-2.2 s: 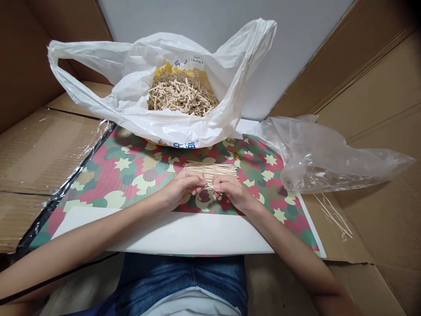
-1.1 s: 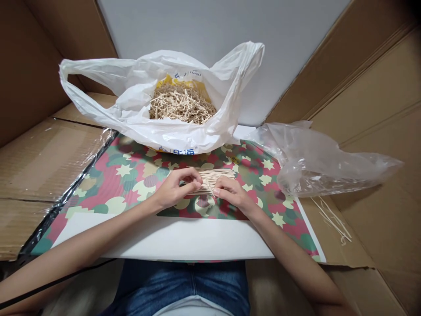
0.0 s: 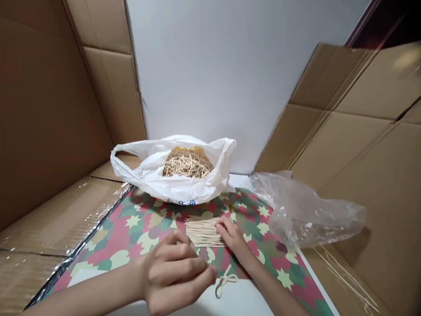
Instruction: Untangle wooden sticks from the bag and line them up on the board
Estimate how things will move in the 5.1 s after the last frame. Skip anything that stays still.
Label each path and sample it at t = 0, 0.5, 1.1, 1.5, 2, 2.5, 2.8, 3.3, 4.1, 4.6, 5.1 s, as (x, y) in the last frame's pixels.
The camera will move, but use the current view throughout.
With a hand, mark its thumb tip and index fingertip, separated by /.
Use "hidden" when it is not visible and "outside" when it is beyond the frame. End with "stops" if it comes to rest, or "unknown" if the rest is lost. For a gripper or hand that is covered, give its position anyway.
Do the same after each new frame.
thin beige paper cord: hidden hidden hidden hidden (197, 230) (195, 227) (201, 231) (204, 240) (206, 242) (206, 242) (199, 230)
left hand: (202, 256)/(213, 261) (191, 200)/(192, 204) (187, 232)/(186, 234) (186, 229)/(186, 232) (186, 231)/(185, 233) (177, 215)/(176, 216) (192, 225)/(191, 229) (199, 235)/(198, 239) (203, 233)/(205, 232) (204, 229)/(204, 229) (195, 217)/(195, 217)
right hand: (218, 224)/(217, 230) (226, 219)/(224, 216) (218, 227)/(216, 230) (213, 232)/(213, 235) (209, 234)/(211, 237) (211, 227)/(209, 235) (210, 231)/(210, 241) (209, 237)/(209, 249) (205, 239)/(206, 245) stops

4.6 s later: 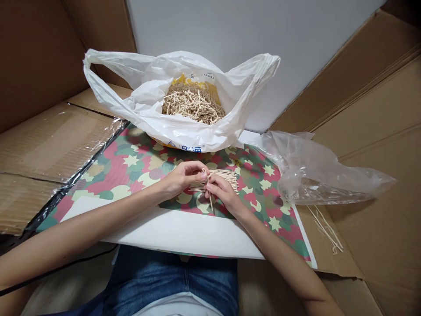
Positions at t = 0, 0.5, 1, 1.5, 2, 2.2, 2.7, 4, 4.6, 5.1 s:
thin beige paper cord: (209, 189) (202, 177) (210, 170) (214, 177) (215, 179) (215, 181) (215, 182) (206, 187) (212, 180) (208, 186)
left hand: (208, 176)/(208, 176) (200, 163)/(198, 163) (205, 167)/(202, 167) (214, 176)/(211, 176) (215, 181)/(213, 180) (217, 185)/(215, 184) (217, 183)/(213, 185) (205, 189)/(202, 193) (213, 181)/(211, 181) (210, 187)/(205, 191)
right hand: (207, 185)/(209, 190) (208, 187)/(210, 193) (220, 177)/(221, 182) (223, 175)/(222, 182) (222, 177)/(220, 181) (220, 177)/(219, 182) (217, 181)/(218, 186) (207, 190)/(207, 195) (213, 180)/(215, 185) (211, 184)/(212, 191)

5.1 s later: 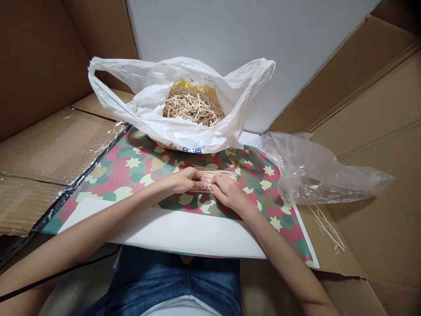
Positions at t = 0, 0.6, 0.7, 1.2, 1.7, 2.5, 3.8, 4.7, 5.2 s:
thin beige paper cord: (209, 186) (215, 188) (215, 188) (211, 187) (209, 185) (215, 188) (212, 189) (209, 196) (210, 195)
left hand: (211, 187)/(206, 191) (212, 183)/(211, 183) (212, 185)/(211, 184) (206, 182)/(206, 186) (211, 181)/(209, 184) (215, 186)/(207, 196) (211, 189)/(209, 188) (210, 190)/(195, 201) (207, 187)/(193, 199)
right hand: (212, 184)/(212, 191) (217, 186)/(219, 197) (217, 186)/(219, 198) (218, 180)/(215, 190) (212, 186)/(210, 187) (216, 186)/(219, 194) (215, 191)/(215, 197) (215, 199)/(220, 208) (220, 199)/(226, 208)

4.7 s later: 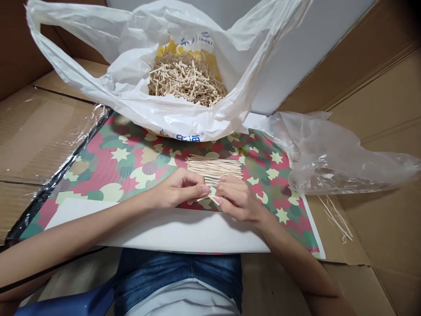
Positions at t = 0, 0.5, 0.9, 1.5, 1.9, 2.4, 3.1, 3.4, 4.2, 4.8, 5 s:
thin beige paper cord: (210, 196) (210, 194) (211, 186) hidden hidden hidden hidden hidden hidden hidden hidden
thin beige paper cord: hidden hidden hidden hidden hidden hidden hidden (213, 172) (212, 180) (215, 184) (208, 179)
left hand: (211, 189)/(193, 203) (206, 185)/(191, 200) (207, 185)/(200, 192) unknown
right hand: (216, 198)/(222, 207) (222, 197)/(229, 207) (222, 189)/(225, 199) (232, 169)/(227, 167) (239, 165)/(232, 166) (219, 173)/(218, 173) (223, 171)/(223, 176) (225, 172)/(225, 178) (211, 181)/(214, 185) stops

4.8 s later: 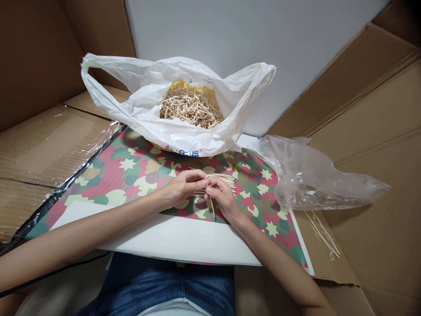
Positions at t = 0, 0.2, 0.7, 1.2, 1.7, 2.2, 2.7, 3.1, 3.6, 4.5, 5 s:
thin beige paper cord: (210, 193) (205, 189) (200, 183) (210, 170) (207, 183) (210, 185) (205, 187) (204, 188) (206, 192) (209, 184) (207, 185)
left hand: (207, 183)/(208, 184) (204, 174)/(202, 175) (197, 164)/(196, 165) (200, 168)/(199, 169) (207, 186)/(206, 189) (211, 186)/(208, 189) (207, 190)/(202, 192) (206, 191)/(201, 194) (207, 192)/(203, 195) (206, 185)/(204, 187) (208, 184)/(205, 186)
right hand: (207, 188)/(208, 191) (208, 189)/(208, 193) (206, 189)/(209, 195) (216, 180)/(215, 187) (213, 185)/(213, 190) (213, 185)/(214, 190) (209, 191)/(206, 196) (207, 192)/(205, 195) (207, 191)/(210, 196) (213, 182)/(213, 189) (211, 186)/(210, 190)

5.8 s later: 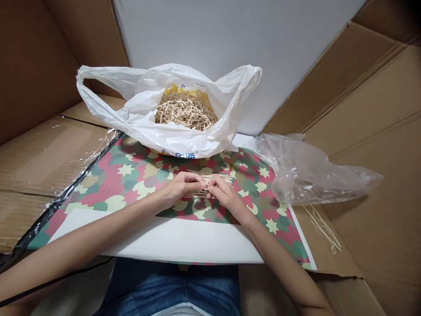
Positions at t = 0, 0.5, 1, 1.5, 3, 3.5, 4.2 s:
thin beige paper cord: (206, 185) (207, 185) (205, 187) (206, 184) (202, 189) (205, 191) (204, 198)
left hand: (207, 186)/(206, 189) (208, 187)/(205, 190) (206, 186)/(202, 178) (204, 183)/(203, 186) (207, 192)/(203, 188) (203, 184)/(196, 191) (207, 192)/(191, 200)
right hand: (211, 188)/(211, 192) (212, 186)/(208, 186) (208, 187)/(212, 192) (209, 187)/(212, 190) (208, 190)/(212, 194) (208, 191)/(212, 195) (206, 200)/(212, 208)

